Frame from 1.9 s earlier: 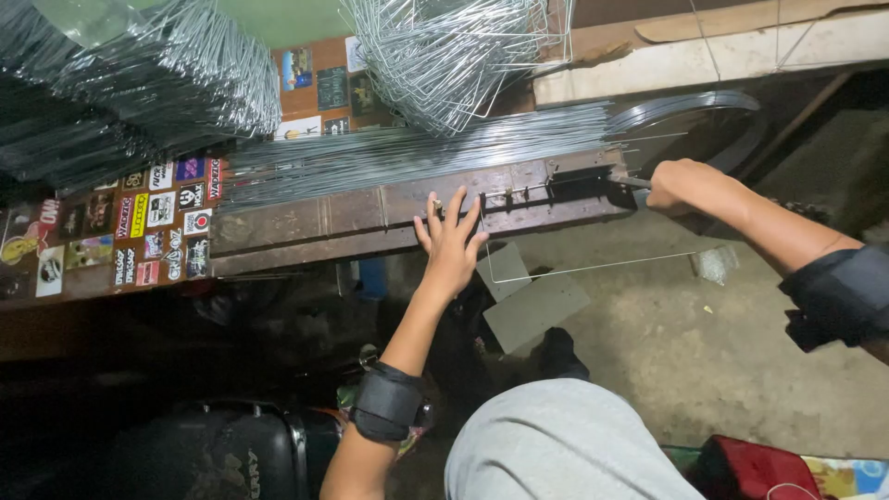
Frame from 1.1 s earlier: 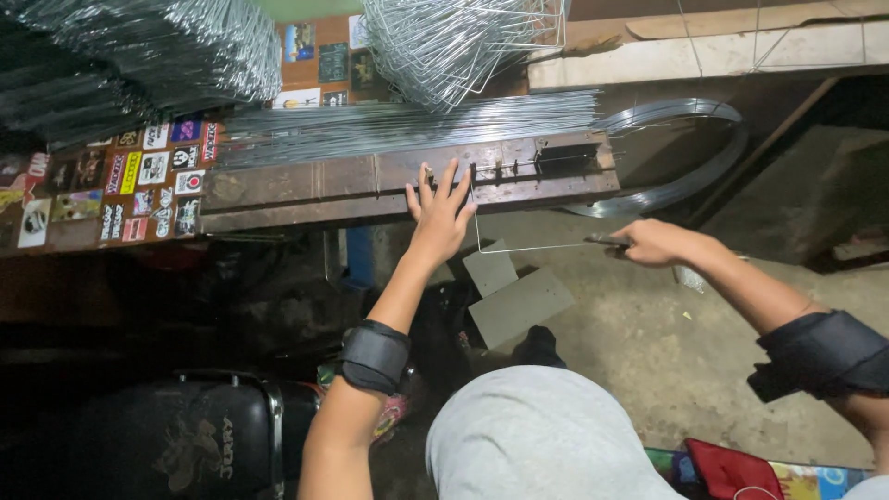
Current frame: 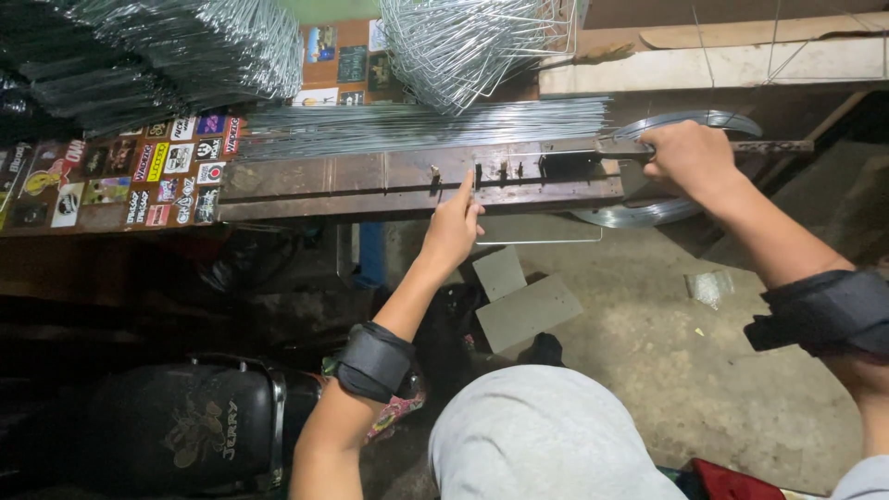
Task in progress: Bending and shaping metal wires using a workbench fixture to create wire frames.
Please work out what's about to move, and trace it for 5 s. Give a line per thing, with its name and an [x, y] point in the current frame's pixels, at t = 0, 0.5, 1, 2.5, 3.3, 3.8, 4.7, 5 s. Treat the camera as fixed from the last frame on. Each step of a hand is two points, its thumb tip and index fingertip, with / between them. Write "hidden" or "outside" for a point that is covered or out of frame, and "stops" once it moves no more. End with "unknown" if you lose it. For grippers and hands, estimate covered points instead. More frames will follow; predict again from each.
metal bending lever: [706, 150] [690, 153] [694, 148] [600, 86] [670, 113] [701, 161] [714, 173] [652, 229]
right hand: [648, 167]/[643, 142] [642, 162]/[631, 146] [641, 160]/[634, 140] [596, 136]/[604, 135] [642, 153]/[644, 154] [648, 181]/[657, 178] [652, 186]/[659, 182] [610, 226]/[626, 231]

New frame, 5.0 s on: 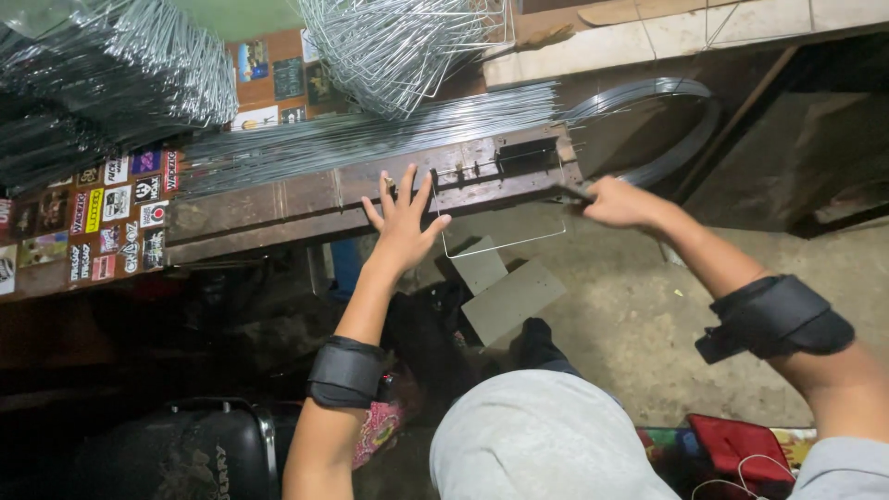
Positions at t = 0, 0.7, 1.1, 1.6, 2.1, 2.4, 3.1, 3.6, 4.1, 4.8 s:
metal bending lever: [618, 207] [633, 210] [605, 141] [606, 141] [599, 141] [596, 141] [654, 70] [574, 57] [556, 73] [640, 149]
thin steel wire: [503, 206] [502, 198] [517, 215] [527, 214] [531, 219] stops
left hand: [449, 220]/[428, 177] [466, 208]/[451, 164] [478, 228]/[472, 192] [488, 228]/[479, 186] [478, 202]/[471, 175] [477, 192]/[475, 168] [478, 203]/[471, 175] stops
right hand: [578, 210]/[594, 212] [576, 218]/[565, 209] [582, 157]/[564, 142] [568, 144]/[572, 135] [563, 143]/[570, 143] [561, 145]/[573, 146] [618, 130]/[605, 113] [569, 110]/[583, 108] [557, 116]/[564, 114] [603, 170]/[614, 158]

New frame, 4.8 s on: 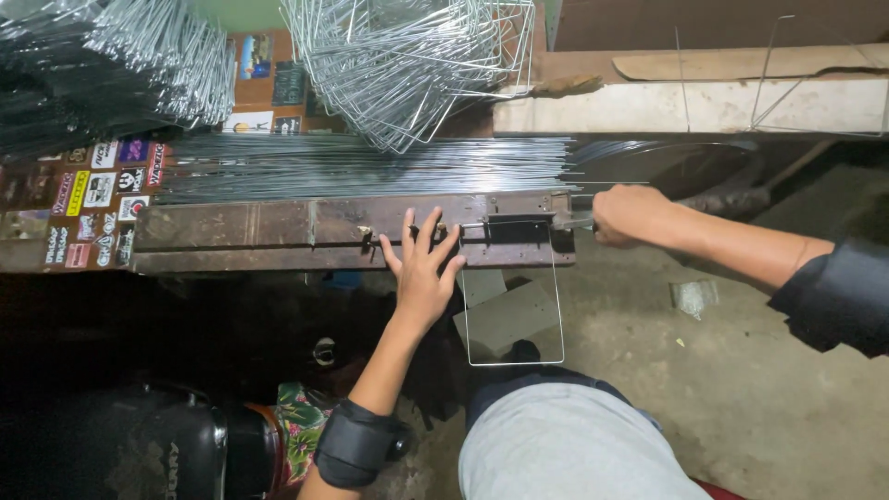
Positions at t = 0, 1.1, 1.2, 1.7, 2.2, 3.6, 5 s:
metal bending lever: [646, 222] [625, 263] [611, 299] [591, 327] [579, 308] [590, 152] [574, 145]
thin steel wire: [511, 293] [511, 292] [511, 289] [513, 283] [478, 288] [381, 45] hidden
left hand: [462, 261]/[459, 231] [463, 256]/[456, 225] [464, 255]/[457, 224] [452, 245]/[455, 220] [400, 230]/[399, 232] outside [251, 183]/[247, 172]
right hand: [602, 237]/[616, 225] [604, 263]/[596, 254] [579, 289]/[570, 284] [558, 317]/[556, 318] [544, 301]/[541, 294] [552, 134]/[547, 132] [530, 154]/[521, 150]

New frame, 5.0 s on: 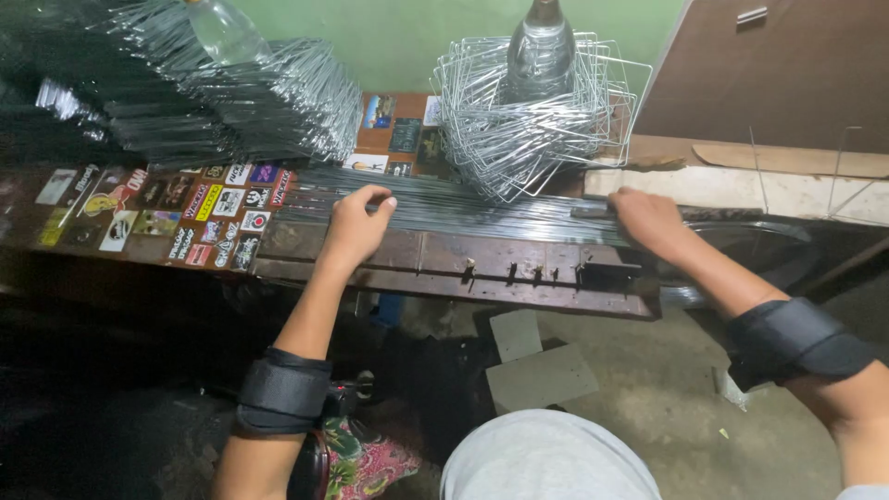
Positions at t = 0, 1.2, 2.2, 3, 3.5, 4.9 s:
metal bending lever: [667, 214] [817, 319] [803, 310] [784, 309] [789, 310] [680, 201]
thin steel wire: hidden [676, 287] [663, 287] [647, 287] [643, 286] [607, 280]
left hand: [392, 200]/[386, 191] [501, 270]/[510, 264] [504, 302]/[491, 264] [508, 305]/[492, 268] [516, 309]/[494, 269] [511, 303]/[492, 267]
right hand: [624, 216]/[614, 212] [777, 313]/[754, 290] [756, 309]/[738, 289] [744, 307]/[722, 288] [752, 313]/[724, 288] [663, 242]/[675, 243]

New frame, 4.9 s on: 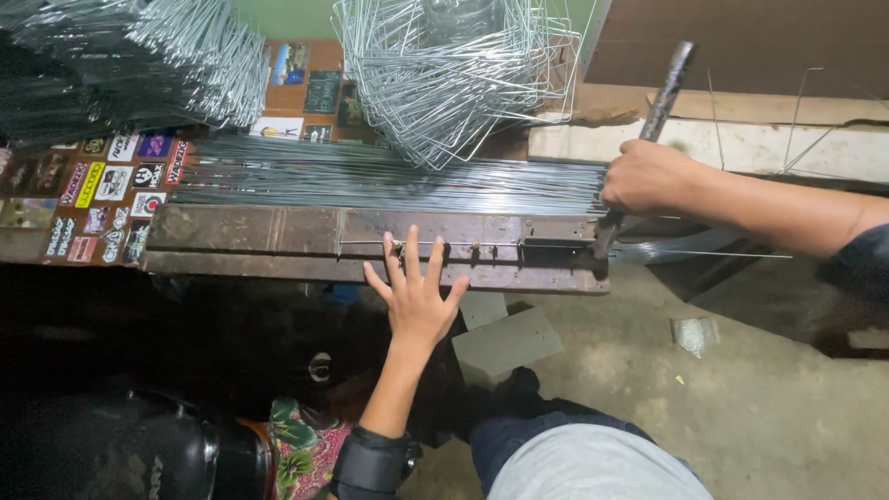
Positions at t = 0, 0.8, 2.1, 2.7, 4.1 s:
metal bending lever: [643, 150] [619, 154] [714, 254] [724, 263] [657, 407]
thin steel wire: [567, 246] [577, 247] [557, 253] [565, 259] [606, 262]
left hand: [465, 279]/[441, 241] [466, 276]/[440, 239] [475, 275]/[449, 234] [482, 277]/[457, 236] [462, 254]/[476, 237]
right hand: [626, 197]/[639, 198] [615, 200]/[620, 195] [653, 260]/[663, 255] [654, 268]/[658, 262] [618, 385]/[628, 392]

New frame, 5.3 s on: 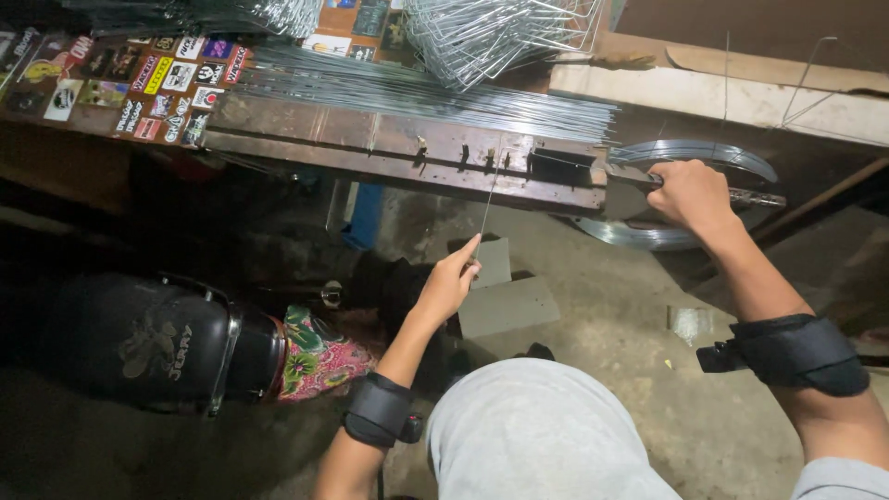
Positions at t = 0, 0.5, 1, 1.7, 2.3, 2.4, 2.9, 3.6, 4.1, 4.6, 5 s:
metal bending lever: [697, 187] [698, 184] [699, 180] [704, 159] [672, 94] [660, 90] [622, 84] [640, 95] [690, 142] [694, 189] [691, 213]
thin steel wire: [500, 181] [499, 194] [507, 188] [516, 185] [516, 191] [519, 187] [523, 185] [528, 187] [538, 199] [539, 204] [536, 208]
left hand: [477, 268]/[477, 234] [451, 227]/[450, 205] [493, 185]/[498, 155] [501, 196]/[498, 156] [495, 213]/[502, 160] [495, 212]/[502, 159] [500, 212]/[503, 156] [503, 212]/[505, 156] stops
right hand: [658, 191]/[650, 174] [656, 190]/[650, 170] [654, 188]/[648, 170] [660, 171]/[642, 151] [641, 142]/[653, 138] [634, 134]/[643, 134] [610, 127]/[614, 129] [624, 137]/[623, 136] [645, 171]/[653, 168] [642, 192]/[653, 192] [636, 201]/[646, 199]

